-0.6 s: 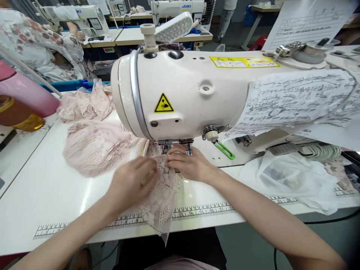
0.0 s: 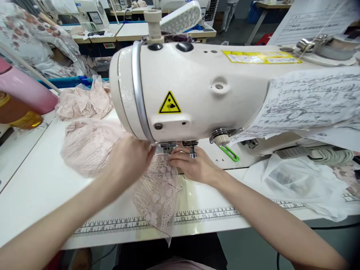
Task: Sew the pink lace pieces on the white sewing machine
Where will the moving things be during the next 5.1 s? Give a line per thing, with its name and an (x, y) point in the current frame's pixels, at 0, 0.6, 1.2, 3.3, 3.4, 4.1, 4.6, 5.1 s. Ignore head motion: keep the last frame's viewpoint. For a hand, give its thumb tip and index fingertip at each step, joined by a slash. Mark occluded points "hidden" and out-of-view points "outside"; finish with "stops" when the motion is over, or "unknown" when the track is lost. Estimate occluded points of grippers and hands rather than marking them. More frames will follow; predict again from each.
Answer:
pink lace piece: (157, 189) (159, 176) (161, 169) (158, 156) (159, 156) (160, 168) (155, 168) (158, 167)
right hand: (181, 159)/(171, 164) (179, 157)/(170, 160) (177, 159)/(168, 157) (172, 163)/(165, 168) (172, 163)/(167, 169) (171, 163)/(167, 166) (167, 164)/(163, 167) (173, 159)/(166, 163)

